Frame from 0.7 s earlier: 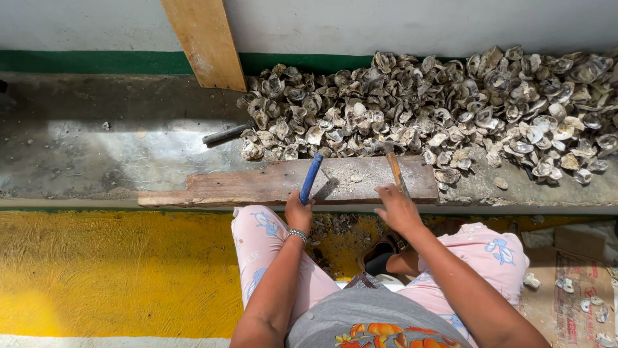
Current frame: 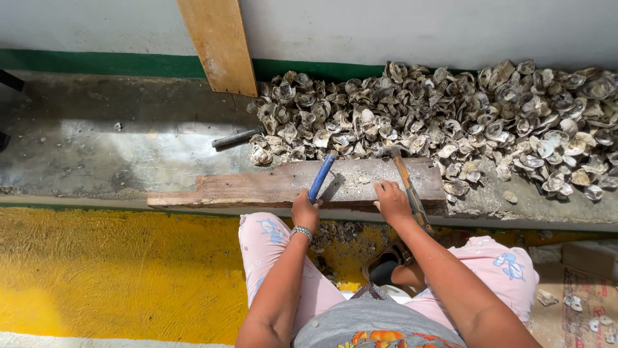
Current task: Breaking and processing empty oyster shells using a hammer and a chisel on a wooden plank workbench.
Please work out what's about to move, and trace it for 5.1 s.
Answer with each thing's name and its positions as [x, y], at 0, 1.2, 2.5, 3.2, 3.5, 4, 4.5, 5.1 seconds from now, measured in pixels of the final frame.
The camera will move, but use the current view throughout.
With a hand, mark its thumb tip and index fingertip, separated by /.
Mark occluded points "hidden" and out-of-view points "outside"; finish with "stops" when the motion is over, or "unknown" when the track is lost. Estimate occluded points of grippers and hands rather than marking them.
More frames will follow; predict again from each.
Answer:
blue-handled chisel: [321, 178] [317, 166] [340, 176] [344, 174] [347, 174] [329, 167] [307, 165] [306, 162]
claw hammer: [407, 183] [407, 183] [403, 152] [404, 175] [402, 187] [402, 187] [402, 187] hidden
jagged white oyster shell: hidden [354, 177] [353, 181] [353, 181] [359, 179] [438, 184] hidden hidden
left hand: [319, 199]/[309, 197] [324, 187]/[314, 192] [333, 188]/[325, 191] [333, 186]/[330, 190] [337, 187]/[334, 190] [322, 182]/[321, 189] [305, 180]/[313, 189] [302, 179]/[312, 189]
right hand: [377, 203]/[376, 182] [362, 194]/[362, 185] [404, 186]/[418, 153] [402, 194]/[410, 181] [349, 190]/[367, 194] [442, 191]/[442, 196] [549, 300]/[563, 304] [350, 131]/[349, 129]

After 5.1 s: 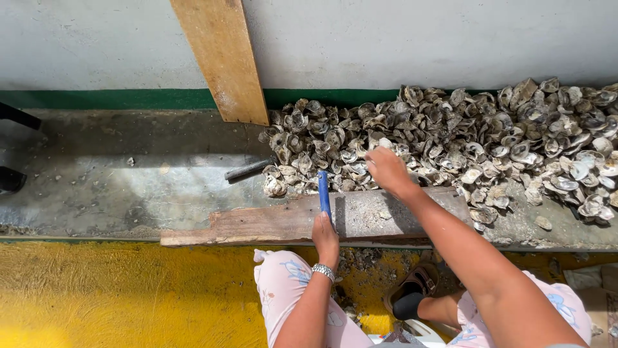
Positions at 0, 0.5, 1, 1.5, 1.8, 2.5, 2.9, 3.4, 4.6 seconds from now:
blue-handled chisel: [324, 194] [320, 192] [321, 195] [340, 197] [352, 207] [360, 213] [364, 216] [363, 218] [385, 235]
claw hammer: hidden hidden hidden [424, 205] [425, 210] [438, 240] [444, 226] [424, 224] [449, 215]
oval grey-white oyster shell: hidden hidden [364, 153] [375, 221] [375, 221] [375, 221] [375, 221] [375, 221] [403, 224]
left hand: [321, 212]/[331, 222] [319, 211]/[329, 221] [319, 213]/[327, 222] [331, 213]/[332, 225] [344, 220]/[338, 230] [352, 226]/[344, 231] [359, 236]/[350, 234] [359, 236]/[349, 236] [378, 256]/[369, 247]
right hand: [369, 161]/[367, 159] [336, 135]/[326, 126] [362, 156]/[363, 150] [421, 221]/[429, 209] [422, 226]/[432, 226] [436, 268]/[438, 256] [437, 254]/[445, 239] [419, 247]/[426, 243] [403, 225]/[402, 220]

